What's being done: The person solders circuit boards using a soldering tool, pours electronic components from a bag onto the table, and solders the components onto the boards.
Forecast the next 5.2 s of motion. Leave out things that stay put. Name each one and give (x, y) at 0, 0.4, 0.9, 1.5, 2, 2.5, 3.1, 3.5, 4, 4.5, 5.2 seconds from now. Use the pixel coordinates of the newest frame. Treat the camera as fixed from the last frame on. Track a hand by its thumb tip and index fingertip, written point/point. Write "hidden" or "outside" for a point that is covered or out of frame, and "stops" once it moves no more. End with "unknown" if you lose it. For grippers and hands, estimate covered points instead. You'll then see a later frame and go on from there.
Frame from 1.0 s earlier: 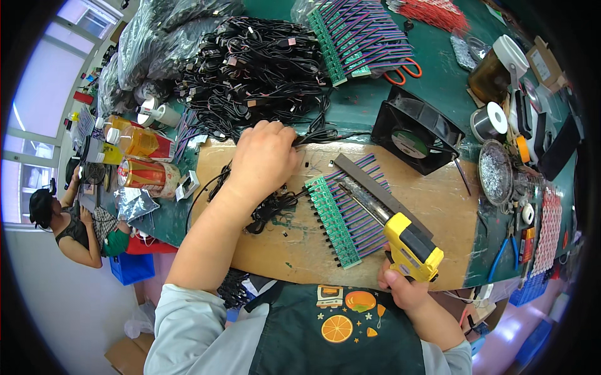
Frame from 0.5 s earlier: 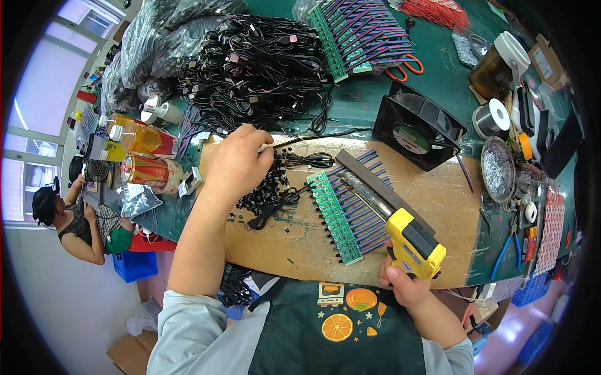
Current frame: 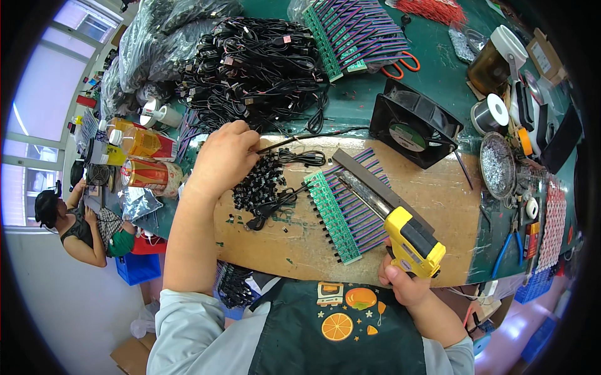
yellow soldering gun: (405, 233) (413, 237) (378, 241) (402, 225) (396, 232) (398, 235) (408, 235) (396, 242) (398, 241) (389, 238) (396, 238)
bundled black USB cable: (302, 158) (290, 162) hidden hidden hidden hidden hidden hidden hidden hidden hidden
left hand: (251, 154)/(251, 147) (258, 180)/(247, 173) (342, 277)/(340, 270) (348, 264)/(347, 252) (348, 254)/(348, 246) (358, 270)/(359, 259) (304, 200)/(307, 191) (307, 196)/(312, 190) stops
right hand: (383, 271)/(388, 237) (382, 276)/(389, 243) (355, 284)/(355, 249) (367, 265)/(370, 253) (360, 269)/(366, 256) (359, 273)/(363, 256) (377, 274)/(380, 258) (376, 283)/(379, 259) (379, 279)/(382, 253) (372, 276)/(378, 260) (377, 275)/(382, 247)

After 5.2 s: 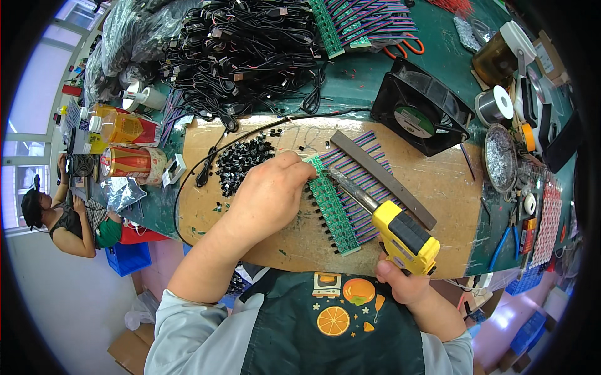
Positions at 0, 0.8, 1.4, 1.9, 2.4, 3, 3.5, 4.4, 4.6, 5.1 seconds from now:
yellow soldering gun: (396, 229) (394, 233) (401, 233) (393, 233) (400, 233) (408, 230) (407, 229) (508, 227) (506, 191) (501, 192)
bundled black USB cable: (206, 168) (206, 168) (206, 168) (206, 168) (206, 168) (206, 168) (217, 143) (196, 165) (208, 175) (206, 171)
right hand: (376, 267)/(381, 237) (377, 271)/(383, 243) (378, 271)/(384, 240) (375, 270)/(380, 243) (378, 271)/(383, 241) (385, 267)/(388, 239) (384, 267)/(387, 239) (500, 246)/(479, 218) (510, 196)/(494, 202) (545, 197)/(545, 194)

